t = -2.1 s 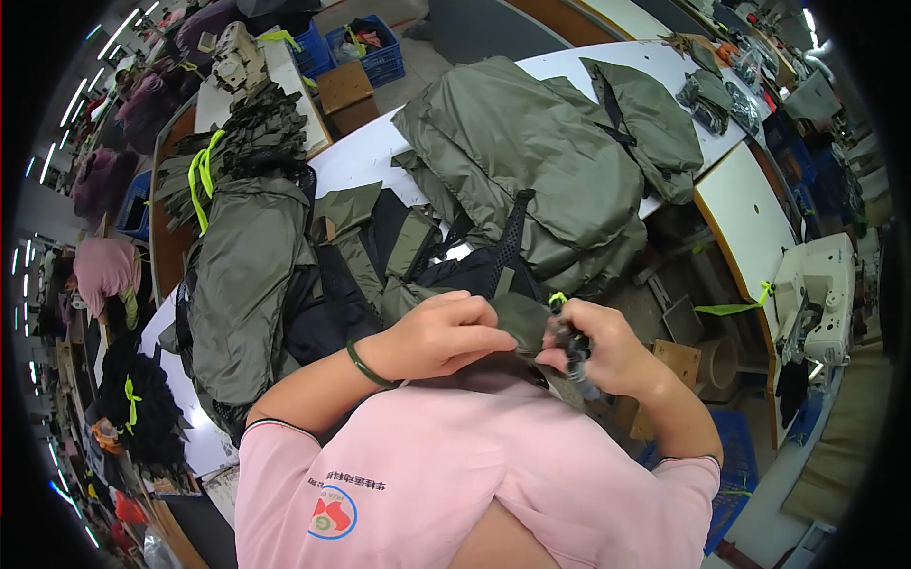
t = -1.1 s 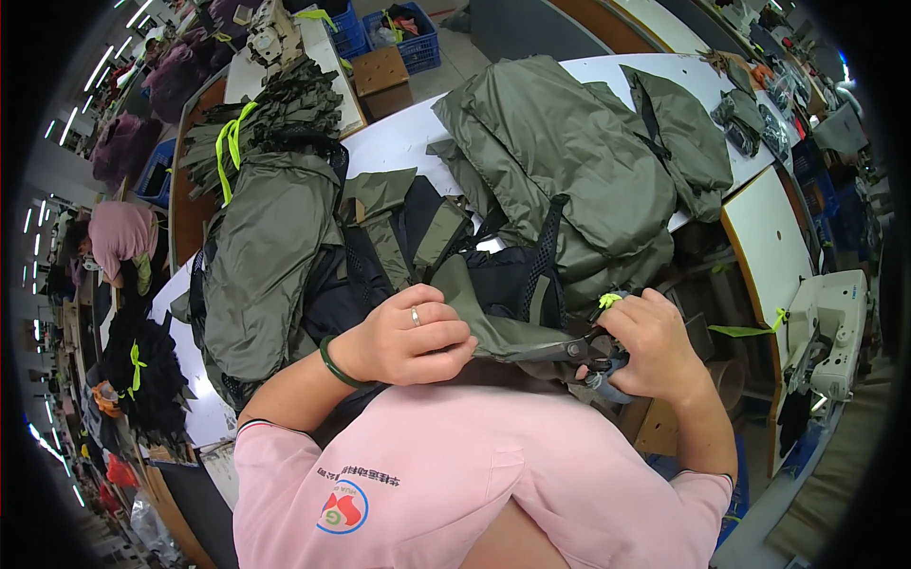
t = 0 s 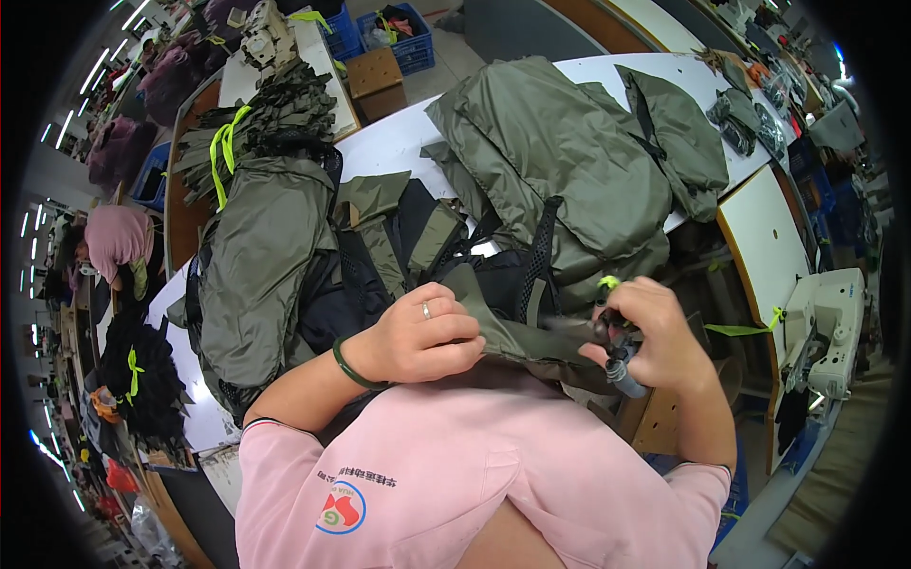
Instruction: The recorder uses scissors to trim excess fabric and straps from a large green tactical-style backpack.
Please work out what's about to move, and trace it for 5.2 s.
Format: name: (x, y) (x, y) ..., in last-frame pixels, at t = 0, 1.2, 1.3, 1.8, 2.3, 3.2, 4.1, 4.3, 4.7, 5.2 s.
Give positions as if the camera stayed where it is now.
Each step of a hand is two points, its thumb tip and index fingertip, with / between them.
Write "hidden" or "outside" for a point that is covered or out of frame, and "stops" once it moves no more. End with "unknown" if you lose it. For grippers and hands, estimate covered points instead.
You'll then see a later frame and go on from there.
scissors with wrapped handles and neon ribbon: (604, 333) (598, 340) (597, 333) (587, 309) (606, 342) (602, 353) (628, 326) (594, 307) (628, 251) (582, 333)
olive green backpack: (515, 339) (516, 348) (516, 347) (516, 354) (524, 360) (522, 365) (533, 357) (528, 356) (522, 352) (513, 342)
left hand: (478, 346)/(476, 344) (475, 352)/(480, 354) (477, 349)/(480, 351) (503, 363)/(523, 337) (503, 361)/(529, 334) (501, 368)/(529, 343) (514, 364)/(535, 335) (521, 365)/(528, 335) (497, 349)/(482, 323) (461, 344)/(451, 351)
right hand: (596, 351)/(610, 322) (605, 350)/(614, 328) (597, 362)/(609, 325) (558, 349)/(573, 326) (616, 378)/(636, 335) (617, 383)/(641, 353) (600, 350)/(627, 324) (558, 353)/(577, 323) (577, 311)/(595, 292) (593, 346)/(613, 314)

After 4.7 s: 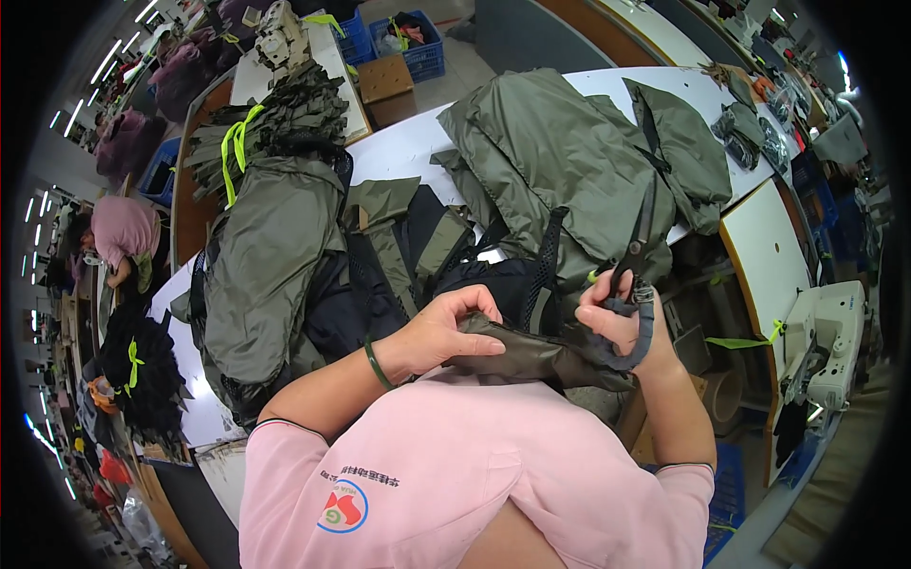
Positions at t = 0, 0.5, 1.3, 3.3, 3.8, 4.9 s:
scissors with wrapped handles and neon ribbon: (632, 259) (585, 338) (577, 341) (602, 267) (567, 319) (637, 34)
olive green backpack: (527, 356) (519, 345) (521, 347) (461, 350) (496, 340) (602, 144)
left hand: (503, 352)/(489, 326) (468, 347)/(458, 352) (473, 353)/(462, 355) (450, 320)/(453, 325) (428, 335)/(449, 340) (283, 226)/(268, 220)
right hand: (582, 316)/(599, 298) (596, 352)/(617, 320) (610, 338)/(614, 321) (574, 277)/(581, 263) (572, 352)/(590, 307) (648, 36)/(632, 10)

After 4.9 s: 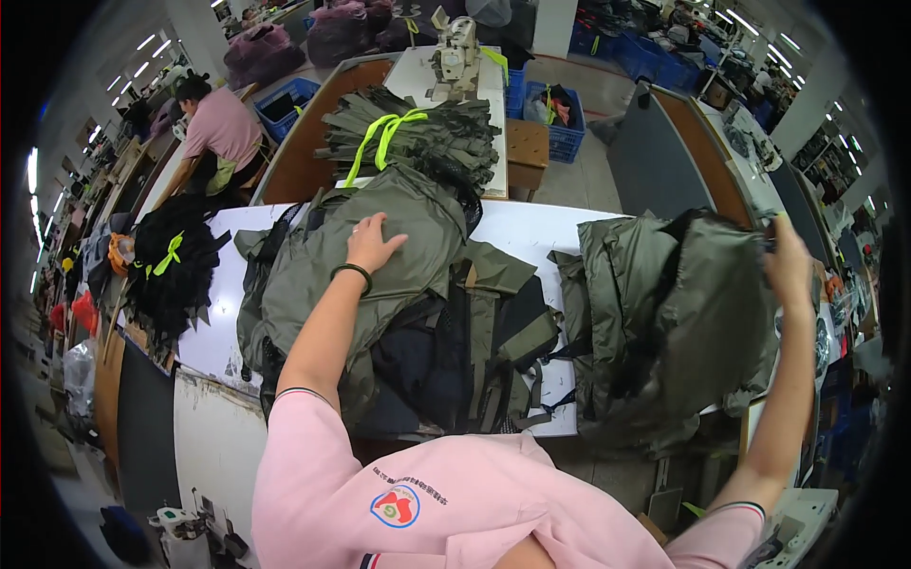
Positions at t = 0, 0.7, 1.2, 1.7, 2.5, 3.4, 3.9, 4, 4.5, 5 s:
scissors with wrapped handles and neon ribbon: (770, 245) (555, 339) (626, 358) (666, 408) (652, 395) (674, 427) (650, 432) (651, 432) (652, 432) (660, 435)
olive green backpack: (705, 327) (668, 328) stops
olive green backpack: (367, 270) (433, 317) (515, 364) (538, 419) (526, 432) (527, 433) (531, 433) stops
left hand: (398, 238)/(387, 223) (466, 345)/(464, 341) (514, 362)/(520, 340) (582, 383)/(572, 381) (561, 419)/(575, 408) (573, 413)/(590, 404) (576, 408)/(594, 398) (578, 409)/(595, 399) (581, 417)/(596, 406) (580, 423)/(595, 413)
right hand: (777, 250)/(777, 223) (533, 344)/(541, 344) (574, 365)/(593, 361) (607, 412)/(628, 411) (610, 413)/(624, 406) (637, 432)/(664, 425) (667, 438)/(687, 442) (668, 436)/(687, 441) (672, 439)/(692, 443) (661, 458)/(690, 440)

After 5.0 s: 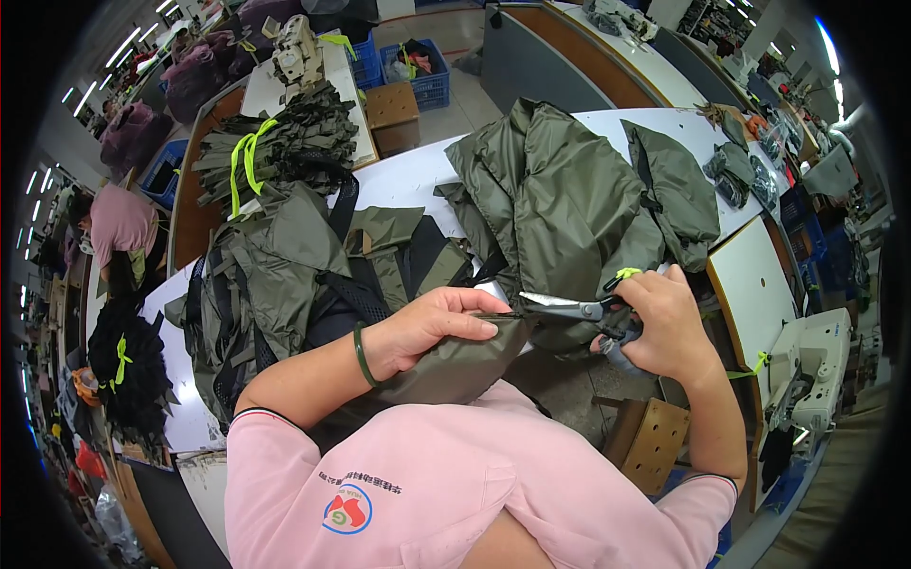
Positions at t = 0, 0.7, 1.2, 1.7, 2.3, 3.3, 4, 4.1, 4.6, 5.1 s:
scissors with wrapped handles and neon ribbon: (594, 310) (586, 333) (587, 338) (586, 337) (554, 306) (584, 329) (550, 335) (549, 338) (547, 350) (570, 337)
olive green backpack: (448, 366) (449, 373) (449, 376) (450, 375) (458, 378) (432, 367) (442, 379) (442, 380) (441, 382) (450, 386)
left hand: (492, 331)/(508, 314) (498, 346)/(516, 329) (500, 350)/(517, 333) (500, 351)/(518, 334) (506, 345)/(501, 337) (450, 322)/(449, 312) (474, 354)/(477, 338) (474, 355)/(478, 341) (473, 359)/(475, 350) (479, 367)/(472, 356)
right hand: (608, 333)/(630, 302) (608, 356)/(624, 330) (599, 378)/(624, 341) (594, 380)/(619, 340) (530, 349)/(549, 323) (537, 340)/(558, 324) (558, 378)/(581, 320) (556, 380)/(580, 324) (551, 386)/(586, 352) (540, 369)/(561, 329)

